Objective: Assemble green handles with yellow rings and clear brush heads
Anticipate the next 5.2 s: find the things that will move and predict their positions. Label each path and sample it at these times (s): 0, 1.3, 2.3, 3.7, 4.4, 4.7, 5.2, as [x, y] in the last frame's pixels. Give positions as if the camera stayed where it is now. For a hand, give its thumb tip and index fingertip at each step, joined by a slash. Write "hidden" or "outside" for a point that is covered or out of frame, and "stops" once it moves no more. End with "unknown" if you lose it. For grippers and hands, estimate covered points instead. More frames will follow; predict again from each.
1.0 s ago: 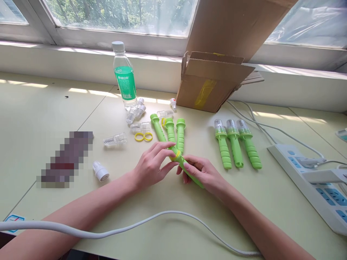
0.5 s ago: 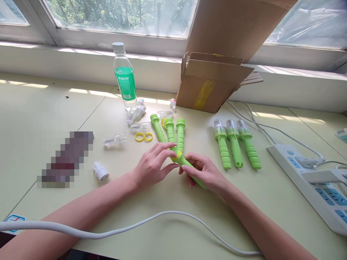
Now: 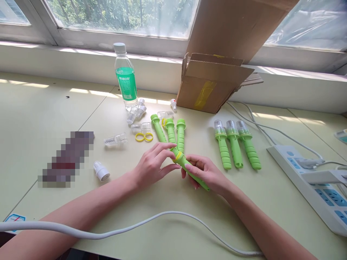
left hand: [179, 168]/[175, 160] [168, 145]/[169, 146] [171, 149]/[170, 150] stops
right hand: [183, 166]/[182, 169] [188, 160]/[186, 170] stops

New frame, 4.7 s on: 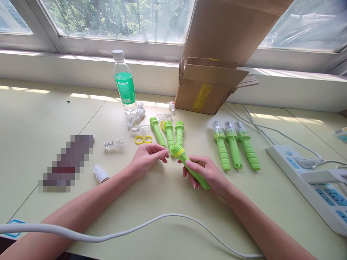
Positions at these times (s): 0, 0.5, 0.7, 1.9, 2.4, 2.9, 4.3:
left hand: [170, 152]/[169, 154] [170, 153]/[169, 153] [170, 153]/[168, 154] [171, 153]/[165, 155] [166, 158]/[168, 157] [162, 163]/[159, 164] [139, 162]/[157, 154]
right hand: [186, 163]/[186, 173] [186, 163]/[186, 174] [186, 163]/[186, 173] [186, 164]/[184, 172] [187, 164]/[178, 164] [187, 163]/[179, 163] [187, 163]/[184, 171]

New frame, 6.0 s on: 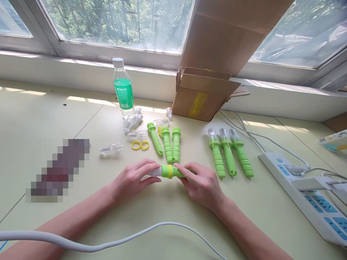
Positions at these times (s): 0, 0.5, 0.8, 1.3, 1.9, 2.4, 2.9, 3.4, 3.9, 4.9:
green handle: [181, 173] [177, 178] [178, 176] [178, 178] [185, 172] [181, 172] [176, 184] [175, 176] [177, 173] [174, 174]
yellow ring: [170, 171] [166, 178] [168, 174] [168, 172] [177, 165] [171, 166] [162, 175] [165, 171] [165, 168] [161, 169]
white insert with red button: [156, 172] [152, 178] [151, 171] [152, 165] [164, 153] [157, 157] [154, 162] [151, 167] [149, 162] [146, 166]
clear brush head cap: [111, 149] [111, 149] [111, 149] [111, 149] hidden hidden hidden [149, 167] [146, 162] [144, 165]
left hand: [157, 180]/[161, 168] [160, 189]/[164, 169] [157, 176]/[154, 157] [159, 176]/[155, 158] [126, 152]/[128, 137] [139, 156]/[146, 144] [152, 182]/[168, 180] [157, 176]/[153, 155] [152, 166]/[147, 149] [146, 155]/[149, 158]
right hand: [182, 175]/[175, 166] [178, 181]/[171, 172] [179, 179]/[174, 169] [178, 182]/[173, 172] [185, 176]/[181, 166] [181, 176]/[178, 168] [174, 187]/[169, 178] [179, 180]/[172, 169] [181, 178]/[176, 171] [180, 179]/[177, 171]

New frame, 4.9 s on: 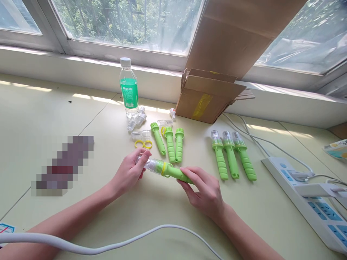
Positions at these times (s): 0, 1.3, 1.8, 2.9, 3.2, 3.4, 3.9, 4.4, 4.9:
green handle: [177, 174] [172, 184] [174, 185] [171, 188] [172, 187] [172, 188] [177, 180] [180, 178] [179, 182]
yellow ring: [164, 169] [159, 178] [160, 179] [156, 182] [158, 182] [159, 184] [164, 174] [167, 171] [166, 175]
white insert with red button: [150, 165] [146, 173] [146, 174] [145, 178] [145, 179] [146, 181] [148, 169] [152, 164] [151, 167]
clear brush head cap: [149, 164] [145, 172] [143, 173] [144, 178] [144, 179] [145, 181] [146, 168] [149, 163] [147, 164]
left hand: [150, 154]/[152, 157] [152, 155]/[149, 164] [150, 162]/[150, 160] [151, 158]/[149, 167] [149, 161]/[150, 166] [146, 165]/[151, 164] [137, 153]/[147, 151] [153, 163]/[153, 159] [152, 159]/[149, 161]
right hand: [183, 180]/[180, 171] [177, 192]/[175, 182] [177, 190]/[173, 192] [174, 195]/[171, 186] [175, 195]/[172, 194] [175, 193]/[172, 198] [178, 186]/[173, 182] [180, 182]/[173, 177] [183, 189]/[180, 178]

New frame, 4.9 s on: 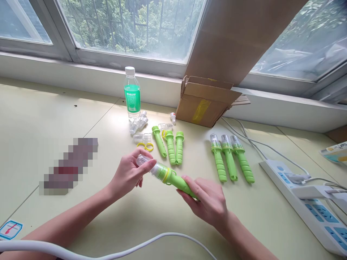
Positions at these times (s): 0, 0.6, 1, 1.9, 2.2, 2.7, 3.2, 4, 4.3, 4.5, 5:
green handle: [179, 183] [180, 179] [178, 179] [178, 177] [177, 178] [178, 177] [179, 174] [180, 173] [181, 175] stops
yellow ring: [167, 176] [167, 171] [165, 171] [167, 170] [168, 171] [169, 171] [170, 168] [171, 166] [172, 168] stops
white insert with red button: [153, 168] [153, 162] [152, 162] [155, 161] [154, 164] [155, 162] [157, 160] [160, 159] stops
clear brush head cap: [150, 165] [152, 161] [151, 161] [146, 155] [144, 154] [138, 151] [139, 151] [141, 152] [142, 155] [142, 154] [144, 156]
left hand: [154, 160]/[151, 162] [157, 164]/[159, 159] [158, 164]/[159, 154] [155, 158]/[153, 154] [150, 152]/[152, 154] [142, 145]/[146, 149] [145, 149]/[146, 148] [147, 152]/[146, 149] [149, 155]/[147, 150] [150, 155]/[147, 151] [152, 157]/[149, 153]
right hand: [183, 189]/[180, 179] [180, 185]/[176, 186] [183, 183]/[176, 176] [180, 186]/[180, 177] [180, 186]/[175, 175] [181, 185]/[176, 175] [183, 182]/[178, 171] [184, 181]/[179, 170] [184, 182]/[178, 170] [183, 183]/[179, 171] [183, 182]/[178, 175]

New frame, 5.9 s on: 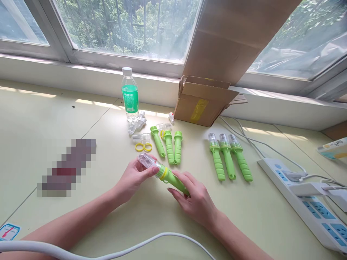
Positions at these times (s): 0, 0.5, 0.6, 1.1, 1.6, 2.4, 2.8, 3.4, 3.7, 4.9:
green handle: [174, 181] [175, 180] [175, 180] [176, 179] [174, 179] [175, 181] [177, 179] [179, 181] [180, 183] [173, 194]
yellow ring: [164, 174] [165, 173] [165, 173] [165, 172] [165, 173] [165, 175] [166, 173] [167, 176] [169, 179] [160, 189]
white insert with red button: [152, 165] [152, 164] [152, 165] [152, 164] [152, 164] [153, 166] [153, 166] [154, 170] [155, 172] hidden
clear brush head cap: [150, 162] [150, 163] [150, 163] [150, 163] [150, 163] [152, 165] [152, 164] [152, 169] [154, 171] [150, 187]
left hand: [159, 167]/[157, 162] [159, 170]/[156, 157] [159, 169]/[156, 157] [158, 170]/[156, 158] [159, 171]/[156, 158] [160, 172]/[158, 161] [154, 159]/[156, 159] [159, 164]/[156, 167] [160, 172]/[158, 170] [151, 176]/[153, 178]
right hand: [175, 188]/[171, 174] [176, 187]/[174, 178] [176, 187]/[177, 179] [177, 185]/[176, 179] [179, 185]/[174, 179] [176, 187]/[172, 186] [177, 184]/[177, 178] [180, 185]/[176, 180] [181, 185]/[179, 193] [173, 199]/[172, 205]

